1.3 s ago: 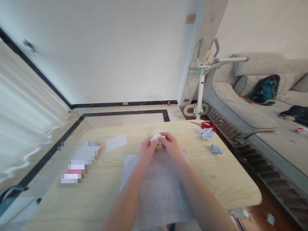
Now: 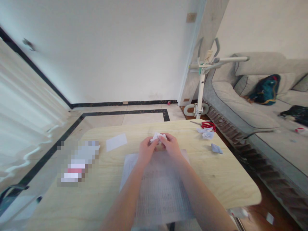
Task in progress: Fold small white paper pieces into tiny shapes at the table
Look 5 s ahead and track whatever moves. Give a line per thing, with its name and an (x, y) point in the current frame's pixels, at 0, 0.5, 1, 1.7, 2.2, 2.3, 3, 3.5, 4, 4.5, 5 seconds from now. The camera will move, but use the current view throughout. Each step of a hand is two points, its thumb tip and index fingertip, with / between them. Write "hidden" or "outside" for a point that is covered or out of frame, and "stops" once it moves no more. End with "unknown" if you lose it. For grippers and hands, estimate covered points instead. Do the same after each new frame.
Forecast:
left hand: (158, 139)/(158, 140) (156, 138)/(157, 140) (151, 137)/(154, 138) (153, 139)/(155, 136) (153, 140)/(155, 138) (153, 140)/(155, 138) (155, 138)/(157, 139) (157, 139)/(158, 142) (158, 139)/(159, 142) (156, 138)/(158, 140) (155, 137)/(156, 142)
right hand: (160, 136)/(158, 136) (158, 139)/(159, 134) (159, 142)/(157, 140) (158, 142)/(157, 140) (156, 143)/(154, 142) (155, 143)/(154, 141) (159, 138)/(158, 138) (160, 137)/(161, 141) (160, 137)/(161, 141) (161, 136)/(161, 143) (162, 135)/(162, 143)

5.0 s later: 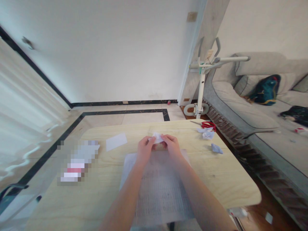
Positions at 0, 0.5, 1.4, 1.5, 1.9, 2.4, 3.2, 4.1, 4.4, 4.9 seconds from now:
left hand: (155, 137)/(156, 142) (155, 137)/(156, 142) (154, 138)/(154, 149) (153, 138)/(153, 148) (154, 139)/(153, 149) (155, 140)/(155, 149) (159, 141)/(159, 150) (157, 141)/(155, 149) stops

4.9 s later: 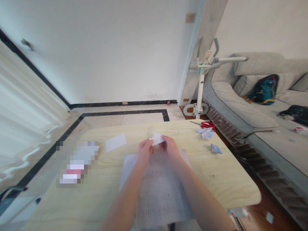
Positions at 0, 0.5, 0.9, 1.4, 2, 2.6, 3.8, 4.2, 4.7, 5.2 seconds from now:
left hand: (153, 141)/(153, 149) (156, 141)/(155, 150) (156, 140)/(156, 150) (156, 142)/(155, 150) (154, 141)/(153, 149) (155, 141)/(155, 150) (153, 137)/(156, 140) (154, 138)/(154, 137) stops

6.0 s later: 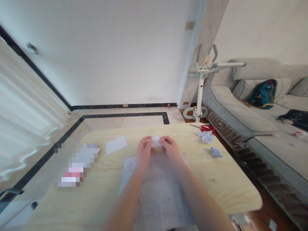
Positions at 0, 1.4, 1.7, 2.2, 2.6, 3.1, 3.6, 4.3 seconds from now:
left hand: (153, 140)/(152, 139) (155, 140)/(158, 142) (153, 139)/(157, 143) (157, 141)/(156, 139) (155, 140)/(156, 143) (153, 139)/(153, 146) (157, 146)/(160, 139) (153, 140)/(156, 140)
right hand: (161, 140)/(161, 141) (164, 136)/(164, 146) (163, 137)/(163, 146) (160, 139)/(160, 141) (161, 139)/(161, 140) (158, 142)/(160, 144) (160, 143)/(160, 142) (158, 146)/(156, 140)

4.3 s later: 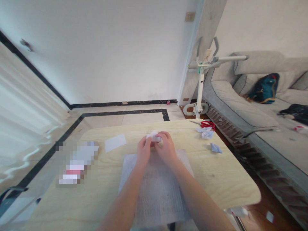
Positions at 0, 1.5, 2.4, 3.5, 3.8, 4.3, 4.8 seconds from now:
left hand: (152, 137)/(155, 137) (151, 136)/(153, 143) (151, 136)/(153, 140) (155, 138)/(155, 144) (156, 138)/(156, 145) stops
right hand: (157, 143)/(155, 137) (155, 139)/(156, 140) (156, 138)/(156, 141) (158, 136)/(160, 142) stops

